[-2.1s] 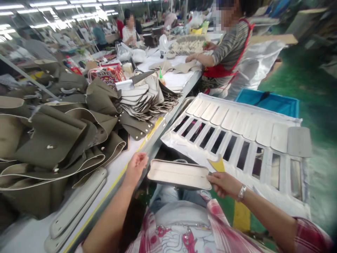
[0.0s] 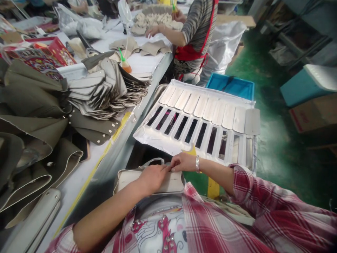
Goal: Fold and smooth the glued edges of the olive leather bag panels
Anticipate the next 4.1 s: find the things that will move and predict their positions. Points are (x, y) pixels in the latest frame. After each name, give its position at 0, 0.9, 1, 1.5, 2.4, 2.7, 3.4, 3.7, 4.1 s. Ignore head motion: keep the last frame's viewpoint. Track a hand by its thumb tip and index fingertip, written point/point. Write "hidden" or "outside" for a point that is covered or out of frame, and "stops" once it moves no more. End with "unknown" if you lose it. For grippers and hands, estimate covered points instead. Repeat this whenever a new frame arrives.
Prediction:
olive leather bag body with cream base: (150, 181) (148, 180) (146, 180) (142, 179) (147, 181) stops
left hand: (165, 177)/(172, 168) (131, 175)/(143, 168) (131, 175)/(143, 168) (116, 175)/(124, 171) (150, 193)/(153, 180) (163, 193)/(162, 193) (162, 187)/(161, 190) (162, 188)/(161, 189) (162, 187)/(161, 187)
right hand: (173, 171)/(171, 169) (150, 168)/(146, 170) (146, 169)/(143, 170) (127, 169)/(124, 169) (171, 176)/(167, 165) (176, 194)/(175, 193) (174, 189)/(178, 187) (172, 187)/(179, 202) (168, 184)/(163, 195)

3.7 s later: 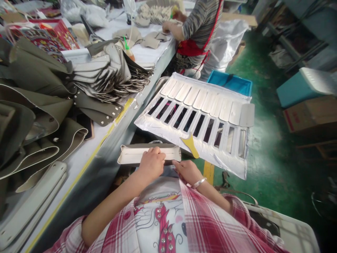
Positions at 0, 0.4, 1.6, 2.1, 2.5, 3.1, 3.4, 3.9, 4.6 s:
olive leather bag body with cream base: (150, 155) (149, 154) (146, 150) (146, 151) (145, 150) (143, 150) (145, 150) (151, 154) (149, 155)
left hand: (163, 160)/(162, 162) (163, 159)/(162, 160) (145, 155)/(144, 156) (131, 157)/(131, 159) (128, 156)/(124, 156) (115, 158)/(114, 159) (113, 158)/(114, 151) (149, 159)/(152, 145) (175, 162)/(186, 150)
right hand: (172, 161)/(178, 173) (168, 159)/(163, 167) (151, 155)/(146, 164) (146, 157)/(141, 165) (136, 157)/(132, 166) (124, 157)/(117, 168) (119, 157)/(113, 170) (194, 149)/(192, 152) unknown

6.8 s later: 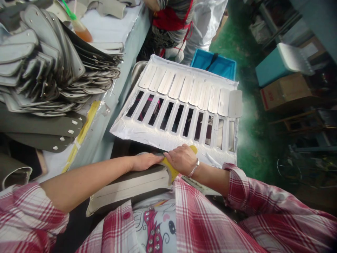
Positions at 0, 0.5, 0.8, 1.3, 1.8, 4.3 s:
olive leather bag body with cream base: (132, 186) (134, 191) (138, 193) (139, 191) (136, 189) (132, 189)
yellow forked plastic scraper: (176, 162) (175, 169) (175, 157) (191, 190) (185, 185) (179, 152)
left hand: (164, 159)/(162, 168) (165, 165)/(166, 170) (165, 167)/(165, 155) (168, 199)/(168, 164) (165, 199)/(165, 162) (169, 191)/(165, 166)
right hand: (164, 154)/(172, 159) (162, 159)/(169, 163) (167, 152)/(175, 154) (190, 196)/(189, 190) (181, 188)/(178, 184) (172, 151)/(169, 155)

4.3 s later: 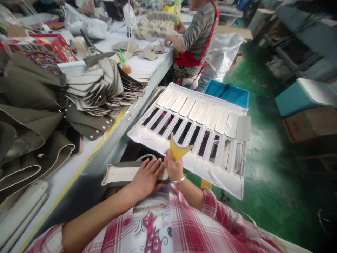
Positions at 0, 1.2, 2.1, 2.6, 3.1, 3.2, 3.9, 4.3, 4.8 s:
olive leather bag body with cream base: (136, 174) (136, 173) (134, 173) (131, 174) (132, 176) (131, 174) (127, 171) (136, 172) (130, 168)
yellow forked plastic scraper: (177, 153) (175, 147) (171, 155) (170, 157) (134, 165) (132, 160) (108, 153) (110, 153) (114, 153)
left hand: (164, 185)/(164, 163) (165, 186)/(164, 163) (163, 186)/(163, 165) (163, 187)/(162, 166) (93, 170)/(104, 163) (98, 169)/(109, 161) (104, 170)/(110, 160) (99, 170)/(112, 168) (99, 165)/(110, 164)
right hand: (171, 148)/(169, 152) (166, 146)/(164, 151) (164, 153)/(164, 158) (160, 156)/(160, 159) (125, 165)/(132, 162) (125, 163)/(132, 160) (90, 163)/(105, 159) (92, 165)/(105, 161) (97, 162)/(109, 161)

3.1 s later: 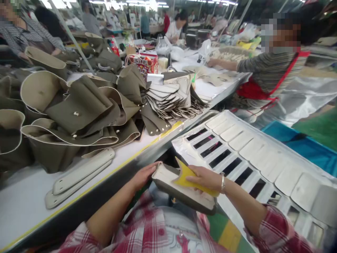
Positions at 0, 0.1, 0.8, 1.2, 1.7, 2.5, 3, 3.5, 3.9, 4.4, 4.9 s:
olive leather bag body with cream base: (183, 188) (184, 188) (183, 189) (185, 192) (184, 188) (186, 189) (173, 183) (183, 189) (186, 188) (190, 189) (191, 192)
yellow forked plastic scraper: (192, 180) (188, 174) (168, 160) (168, 160) (170, 163) (185, 172) (196, 208) (165, 199) (144, 193) (149, 193) (152, 195)
left hand: (154, 165)/(160, 161) (157, 166)/(163, 162) (158, 168)/(162, 161) (151, 165)/(157, 168) (155, 161)/(161, 165) (165, 162)/(168, 162) (164, 168)/(166, 167) (149, 160)/(163, 163) (161, 157)/(170, 165) (170, 161)/(170, 167) (174, 162)/(171, 165)
right hand: (187, 176)/(188, 176) (182, 173)/(185, 173) (152, 156)/(159, 158) (153, 159)/(159, 160) (156, 158)/(161, 161) (173, 164)/(177, 166) (191, 203)/(189, 200) unknown

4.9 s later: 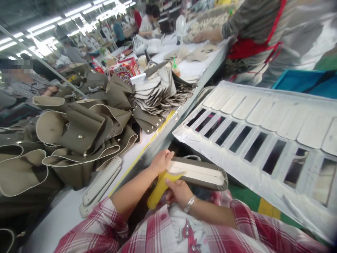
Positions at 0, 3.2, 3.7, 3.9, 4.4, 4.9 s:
olive leather bag body with cream base: (196, 174) (189, 161) stops
yellow forked plastic scraper: (162, 186) (253, 177) stops
oblong studded olive panel with pale backing: (103, 180) (163, 204) (167, 195) (176, 186) (181, 174) (181, 174)
left hand: (170, 150)/(170, 154) (152, 191)/(154, 186) unknown
right hand: (166, 179)/(165, 186) (210, 203)/(204, 181) (228, 201)/(224, 198) (231, 187)/(231, 187) (228, 170)/(227, 173) (226, 173)/(230, 181)

